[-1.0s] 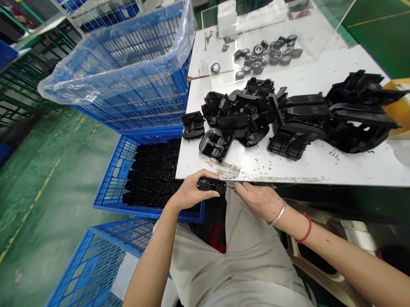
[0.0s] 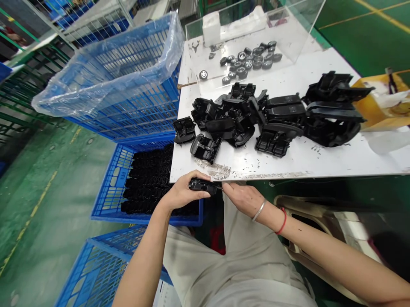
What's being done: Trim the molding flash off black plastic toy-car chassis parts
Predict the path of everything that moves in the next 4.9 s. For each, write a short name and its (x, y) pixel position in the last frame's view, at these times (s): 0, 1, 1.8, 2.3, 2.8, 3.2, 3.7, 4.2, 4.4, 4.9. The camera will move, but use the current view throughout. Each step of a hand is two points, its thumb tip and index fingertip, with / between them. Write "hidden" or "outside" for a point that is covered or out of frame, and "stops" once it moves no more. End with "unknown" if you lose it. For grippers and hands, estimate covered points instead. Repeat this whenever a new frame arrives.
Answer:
red-handled trimming knife: (222, 188) (225, 188) (221, 188) (221, 191) (226, 191) (228, 189) (236, 189) (239, 190) (240, 190) (246, 187)
black plastic chassis part: (203, 186) (202, 186) (201, 186) (202, 187) (202, 187) (200, 190) (176, 123) (181, 123) stops
black plastic chassis part: (205, 148) (205, 148) (205, 148) (205, 148) (205, 148) (205, 148) (205, 148) (205, 148) (207, 153) (218, 185)
left hand: (211, 194)/(208, 181) (210, 194)/(208, 180) (209, 194)/(207, 180) (207, 196)/(207, 182) (206, 197)/(206, 182) (198, 194)/(198, 182) (172, 132)/(168, 125) (192, 151)/(185, 138) (198, 159)/(195, 150) (206, 199)/(195, 188)
right hand: (230, 189)/(225, 191) (227, 193)/(230, 197) (223, 191)/(229, 195) (221, 195)/(228, 198) (225, 194)/(231, 198) (229, 193)/(233, 197) (236, 192)/(237, 197) (239, 192)/(240, 197) (238, 191)/(239, 196) (230, 189)/(234, 180)

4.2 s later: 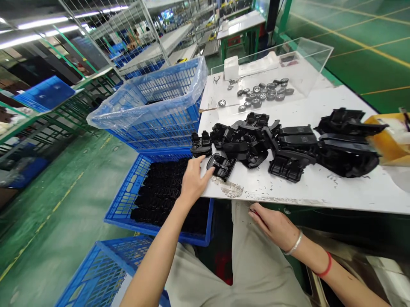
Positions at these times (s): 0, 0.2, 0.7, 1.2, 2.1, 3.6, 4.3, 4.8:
red-handled trimming knife: (252, 211) (252, 210) (259, 209) (258, 214) (240, 203) (238, 207) stops
black plastic chassis part: (220, 165) (223, 171) (231, 203) (223, 211) (224, 204) stops
left hand: (210, 168)/(205, 157) (214, 176)/(212, 168) (221, 215)/(211, 203) (224, 208)/(218, 191) (233, 214)/(232, 195) stops
right hand: (251, 213)/(252, 219) (251, 211)/(252, 217) (244, 208)/(247, 200) (248, 213)/(247, 215) (234, 210)/(243, 212) (235, 213)/(240, 215) (242, 213)/(248, 218) (243, 211)/(244, 219)

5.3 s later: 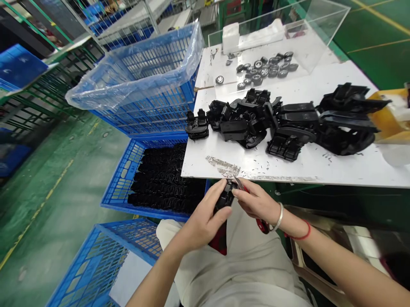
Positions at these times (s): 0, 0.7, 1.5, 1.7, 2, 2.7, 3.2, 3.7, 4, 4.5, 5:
red-handled trimming knife: (238, 187) (242, 188) (234, 184) (234, 184) (232, 185) (229, 184) (231, 185) (230, 184) (231, 185) (236, 188) (234, 185)
black plastic chassis part: (225, 196) (216, 183) stops
left hand: (229, 207)/(228, 180) (224, 189)/(221, 178) (224, 187)/(222, 175) stops

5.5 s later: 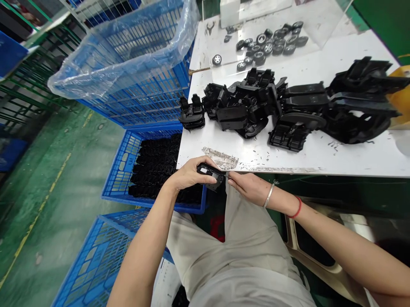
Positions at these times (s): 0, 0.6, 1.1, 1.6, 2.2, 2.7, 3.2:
red-handled trimming knife: (228, 178) (233, 184) (206, 108) (194, 101) (215, 138) (214, 146) hidden
black plastic chassis part: (192, 111) (192, 111) (192, 111) (187, 115) (193, 125) (197, 133) (177, 162)
black plastic chassis part: (211, 175) (194, 167) (182, 95) (176, 99) (177, 116) (180, 127) (161, 159)
black plastic chassis part: (193, 122) (193, 122) (193, 122) (190, 122) (196, 131) (201, 139) (182, 167)
left hand: (218, 180)/(216, 170) (207, 194)/(206, 184) (152, 99)/(159, 103) (174, 97)/(177, 104) (169, 116)/(171, 116) (173, 129)/(172, 131) unknown
right hand: (228, 181)/(233, 186) (214, 154)/(211, 161) (188, 93)/(192, 87) (180, 98)/(189, 95) (181, 112)/(193, 112) (182, 119)/(194, 121) (163, 149)/(155, 147)

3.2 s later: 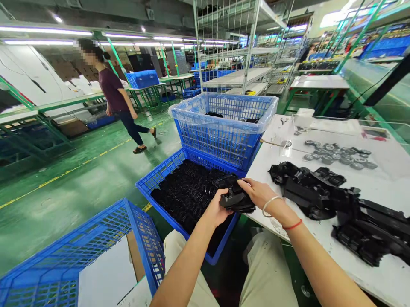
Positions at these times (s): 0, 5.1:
right hand: (245, 189)/(235, 183) (296, 291)/(283, 290)

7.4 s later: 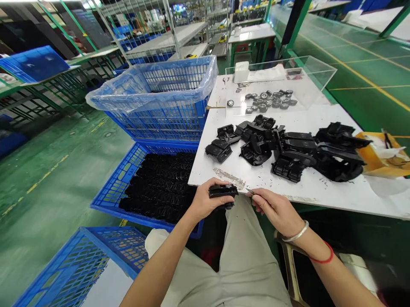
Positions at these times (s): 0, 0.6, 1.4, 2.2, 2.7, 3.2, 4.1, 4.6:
red-handled trimming knife: (251, 195) (243, 195) (240, 195) (247, 202) (246, 204) (244, 204) (242, 202) (253, 210)
black plastic chassis part: (223, 194) (226, 193) (225, 194) (226, 196) (226, 196) (226, 196) (226, 195) (233, 204)
left hand: (234, 198)/(228, 186) (234, 203)/(231, 188) (233, 203)/(231, 189) (234, 206)/(233, 191) (233, 207)/(233, 190) (233, 207)/(233, 191) (233, 205)/(233, 190) (240, 222)/(234, 191)
right hand: (255, 196)/(250, 200) (238, 199)/(246, 204) (238, 200)/(243, 205) (247, 203)/(253, 211) (247, 205)/(252, 212) (246, 204)/(251, 210) (246, 202)/(247, 209) (240, 197)/(239, 199)

